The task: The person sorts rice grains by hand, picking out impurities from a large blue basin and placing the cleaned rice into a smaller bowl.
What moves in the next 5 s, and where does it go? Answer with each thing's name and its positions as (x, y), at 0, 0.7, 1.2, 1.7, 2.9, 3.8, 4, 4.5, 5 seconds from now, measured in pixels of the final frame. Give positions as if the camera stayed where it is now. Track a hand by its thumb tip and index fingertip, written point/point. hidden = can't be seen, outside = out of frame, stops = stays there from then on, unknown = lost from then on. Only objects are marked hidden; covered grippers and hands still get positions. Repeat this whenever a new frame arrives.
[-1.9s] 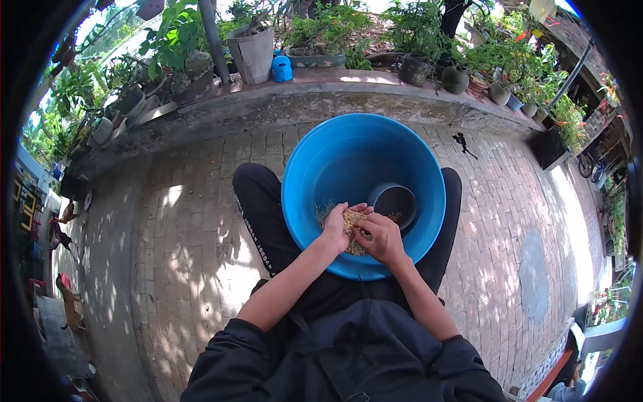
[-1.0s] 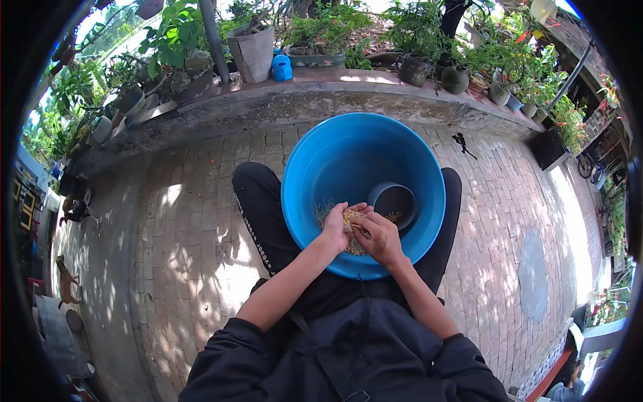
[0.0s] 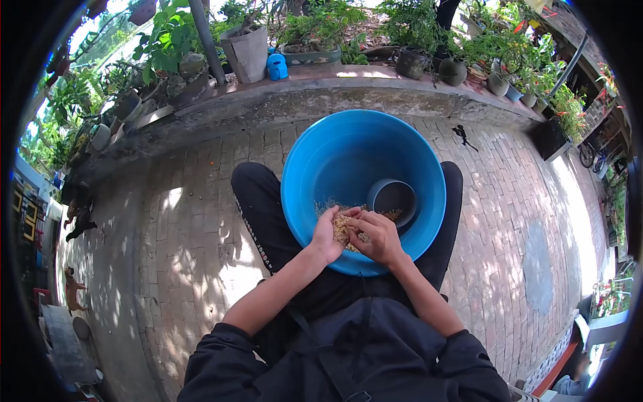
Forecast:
right hand: (352, 232)/(352, 223) (352, 238)/(350, 226) (394, 202)/(395, 203) (358, 231)/(359, 224) (360, 227)/(363, 222) (361, 231)/(360, 224) (359, 233)/(358, 226) (379, 213)/(379, 207) (368, 219)/(369, 216)

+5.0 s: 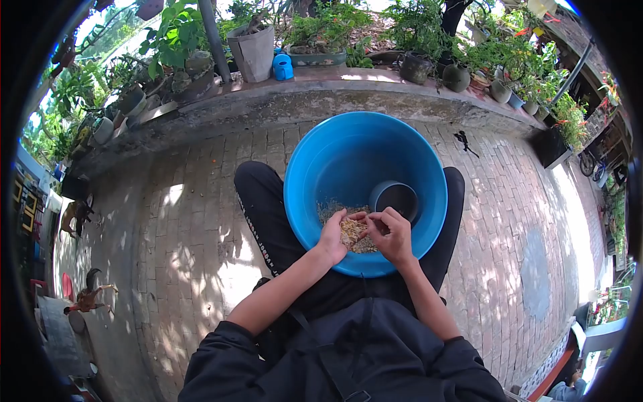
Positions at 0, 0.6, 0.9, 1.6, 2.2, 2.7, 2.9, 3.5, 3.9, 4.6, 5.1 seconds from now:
handful of mixed grains: (352, 229) (345, 223) (345, 225) (344, 224) (343, 223) (346, 221) (347, 219) (346, 215) (341, 200) (337, 196) (334, 196)
right hand: (371, 220)/(372, 217) (347, 240)/(347, 230) (348, 240)/(347, 229) (347, 241)/(349, 231) (350, 239)/(353, 230) (386, 216)/(390, 209) (399, 202)/(404, 198) (377, 272)/(374, 257) (371, 267)/(370, 251) (348, 201)/(349, 196) (340, 207)/(341, 200)

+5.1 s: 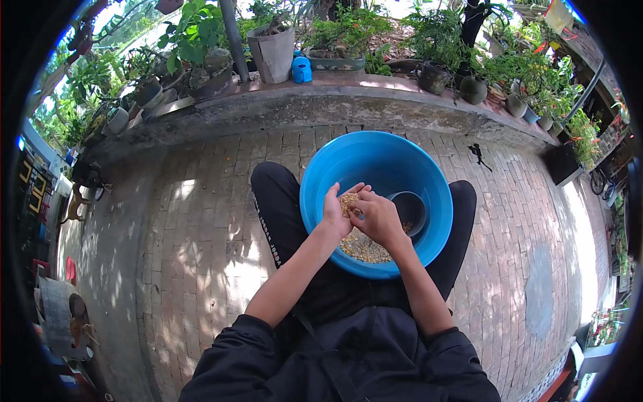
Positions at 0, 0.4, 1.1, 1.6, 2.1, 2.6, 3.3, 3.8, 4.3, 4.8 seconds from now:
handful of mixed grains: (348, 204) (344, 210) (347, 225) stops
left hand: (335, 183)/(364, 183) (330, 187)/(358, 188) (317, 200)/(353, 205) (317, 200)/(353, 201) (320, 200)/(355, 201) stops
right hand: (353, 216)/(355, 209) (354, 212)/(352, 203) (401, 216)/(406, 215) (369, 231)/(370, 226) (357, 230)/(360, 226) (354, 231)/(357, 225) (404, 211)/(409, 215) (366, 236)/(366, 231) (359, 237)/(359, 231) (362, 232)/(361, 225)

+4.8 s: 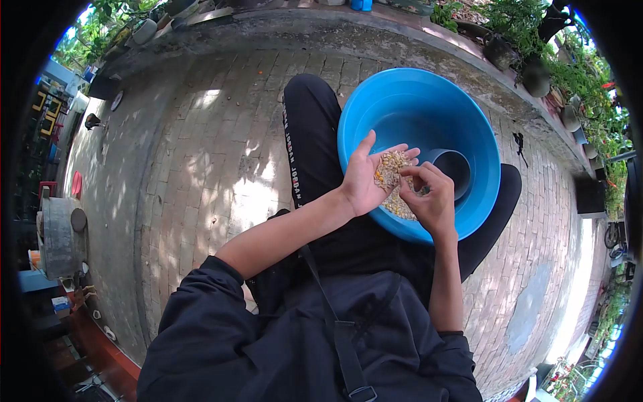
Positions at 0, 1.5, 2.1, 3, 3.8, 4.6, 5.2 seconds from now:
right hand: (404, 181)/(405, 172) (408, 184)/(411, 176) (404, 182)/(407, 177) (432, 180)/(434, 174) (442, 179)/(440, 175) (388, 190)/(390, 180) (389, 189)/(389, 179)

